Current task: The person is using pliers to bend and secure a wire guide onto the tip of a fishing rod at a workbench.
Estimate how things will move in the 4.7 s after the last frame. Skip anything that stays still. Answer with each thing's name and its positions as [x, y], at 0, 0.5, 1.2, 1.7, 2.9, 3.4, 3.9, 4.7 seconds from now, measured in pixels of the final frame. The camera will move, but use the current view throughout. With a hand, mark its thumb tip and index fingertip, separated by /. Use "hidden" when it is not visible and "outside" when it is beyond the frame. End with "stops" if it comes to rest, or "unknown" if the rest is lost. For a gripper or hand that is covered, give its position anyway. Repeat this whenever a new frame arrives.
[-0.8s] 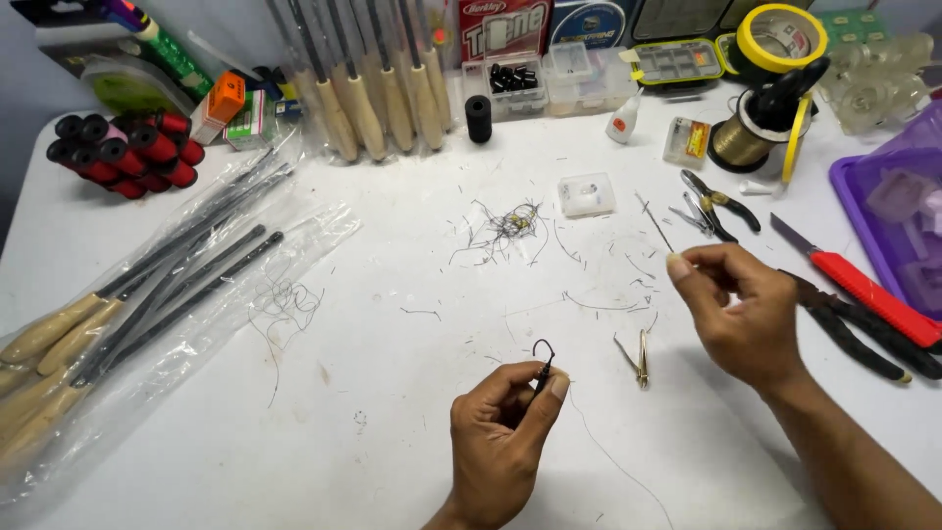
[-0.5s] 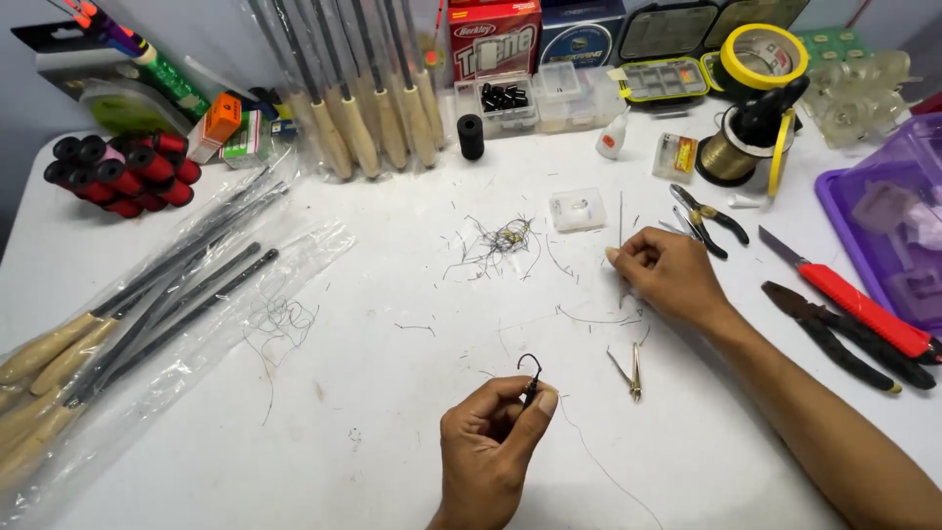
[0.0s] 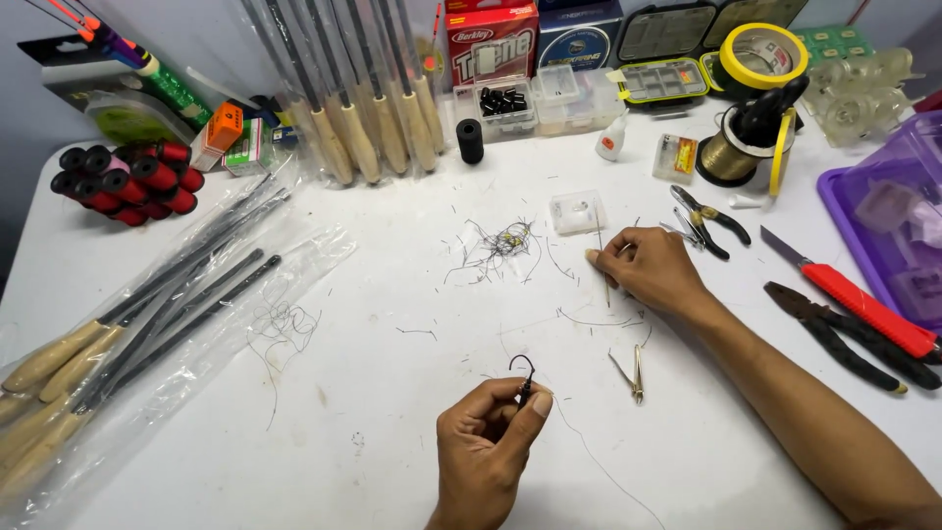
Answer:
metal nail clipper: [633, 380] [633, 380] [633, 380] [635, 385] [624, 352] [650, 340] [648, 357] [636, 390]
black rod with wire hook tip: [525, 390] [527, 392] [547, 392] [544, 390] [558, 379] [568, 377] [579, 378] [576, 383]
left hand: [543, 399]/[548, 400] [545, 400]/[549, 398] [564, 400]/[569, 402] [564, 397]/[567, 399] [575, 385]/[576, 389] [587, 383]/[587, 388] [585, 383]/[579, 365] [594, 397]/[589, 387]
right hand: [589, 254]/[606, 270] [618, 329]/[632, 324] [622, 363]/[638, 349] [615, 370]/[635, 357] [619, 364]/[628, 375] [654, 344]/[650, 357] [658, 365]/[684, 308] [641, 418]/[677, 381]

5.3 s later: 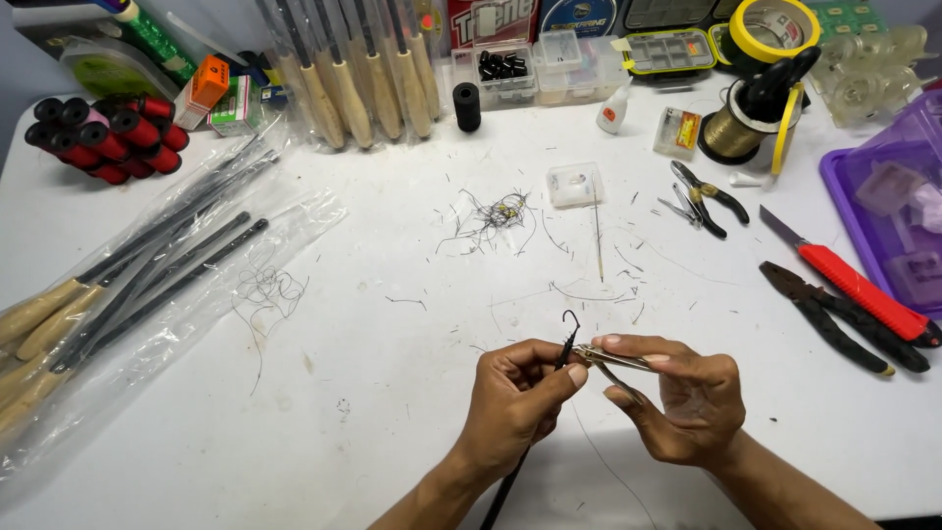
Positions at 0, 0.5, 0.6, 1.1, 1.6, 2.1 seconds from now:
metal nail clipper: [614, 364] [610, 365] [609, 365] [610, 364] [607, 362] [624, 319]
right hand: [618, 396]/[657, 365] [615, 398]/[656, 372] [615, 397]/[657, 373] [614, 393]/[656, 373] [613, 393]/[653, 371] [621, 347]/[652, 309]

